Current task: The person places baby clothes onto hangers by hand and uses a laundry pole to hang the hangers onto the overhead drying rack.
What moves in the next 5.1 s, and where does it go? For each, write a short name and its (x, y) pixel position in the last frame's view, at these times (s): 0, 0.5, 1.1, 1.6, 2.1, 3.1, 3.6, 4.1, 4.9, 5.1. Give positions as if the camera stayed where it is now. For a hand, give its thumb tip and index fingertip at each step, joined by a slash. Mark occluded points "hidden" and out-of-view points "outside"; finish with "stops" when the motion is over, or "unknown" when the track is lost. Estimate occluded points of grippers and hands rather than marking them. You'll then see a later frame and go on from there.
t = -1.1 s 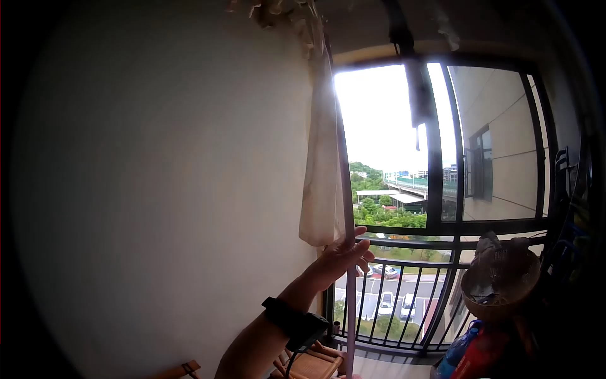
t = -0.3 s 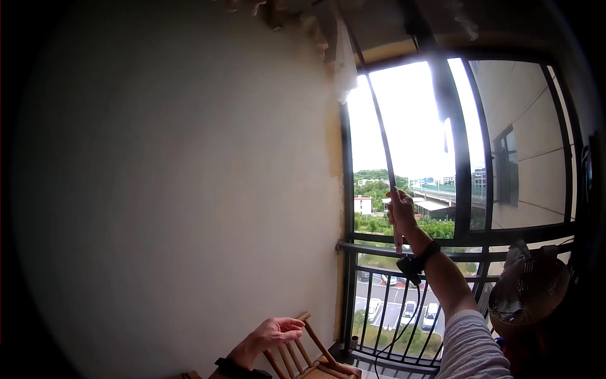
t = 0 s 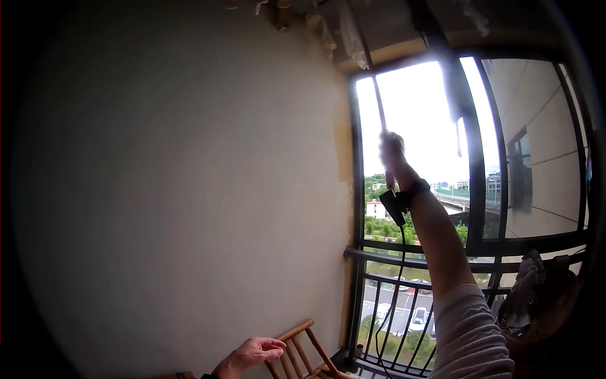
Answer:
pink forked laundry pole: (374, 81) (372, 66) (368, 59) (372, 61) (377, 99) outside outside hidden hidden hidden
cream baby garment on a hanger: (353, 40) (360, 26) (348, 36) (353, 37) (353, 37) hidden hidden hidden hidden hidden
left hand: (282, 349)/(285, 344) (271, 360)/(274, 357) (268, 363)/(270, 360) (265, 369)/(268, 367) outside unknown
right hand: (383, 127)/(378, 139) (377, 96)/(373, 105) (375, 91)/(373, 102) (382, 104)/(381, 115) (380, 158)/(380, 166) outside outside unknown

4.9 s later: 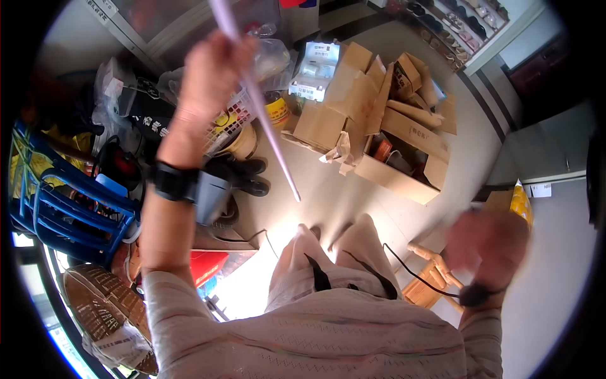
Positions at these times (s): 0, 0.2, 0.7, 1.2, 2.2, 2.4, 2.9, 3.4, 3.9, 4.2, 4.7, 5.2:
pink forked laundry pole: (239, 52) (151, 25) (105, 16) (129, 8) (250, 17) stops
left hand: (253, 38)/(249, 47) outside unknown

